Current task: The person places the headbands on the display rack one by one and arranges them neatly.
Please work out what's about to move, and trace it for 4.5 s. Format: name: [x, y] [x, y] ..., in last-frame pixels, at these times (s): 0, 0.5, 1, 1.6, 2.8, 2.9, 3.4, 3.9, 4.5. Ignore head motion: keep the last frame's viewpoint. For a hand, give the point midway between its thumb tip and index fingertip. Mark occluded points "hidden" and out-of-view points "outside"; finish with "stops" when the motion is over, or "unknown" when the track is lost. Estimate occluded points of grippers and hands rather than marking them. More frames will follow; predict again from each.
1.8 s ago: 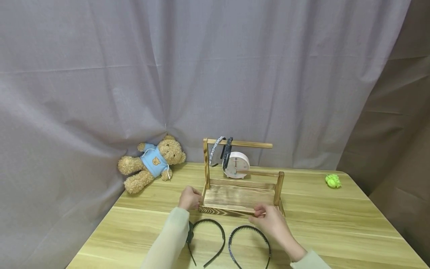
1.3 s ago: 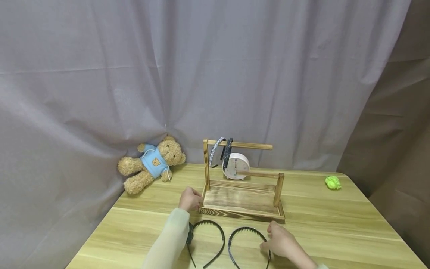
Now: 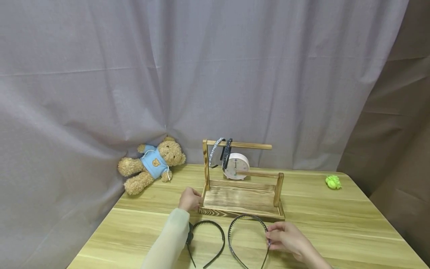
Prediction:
black toothed headband with blue beads: [247, 217] [247, 197] [245, 182] [243, 174] [248, 168] [249, 168] [254, 168] [260, 170] [265, 172]
right hand: [273, 232] [272, 216] [269, 203] [264, 197] [259, 190] [260, 190] [262, 190] [266, 192] [271, 193]

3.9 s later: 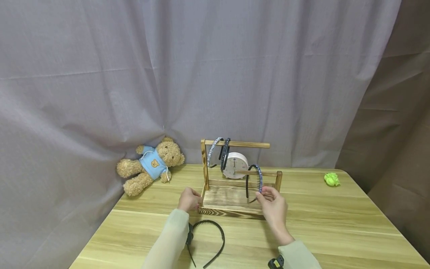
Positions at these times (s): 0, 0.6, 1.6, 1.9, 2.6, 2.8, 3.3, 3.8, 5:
black toothed headband with blue beads: [258, 169] [264, 171] [273, 172] stops
right hand: [265, 191] [269, 191] [276, 193] [277, 193] [282, 199] [279, 202] [265, 210] [251, 223] [232, 233]

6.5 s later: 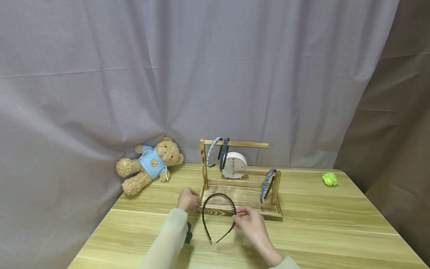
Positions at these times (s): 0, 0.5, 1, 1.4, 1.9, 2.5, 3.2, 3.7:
plain black toothed headband: [220, 195] [225, 184] [230, 177] [234, 173] [238, 169] [248, 169] [256, 175] [257, 175]
right hand: [240, 214] [245, 205] [248, 198] [248, 194] [250, 190] [255, 188] [259, 188] [262, 188]

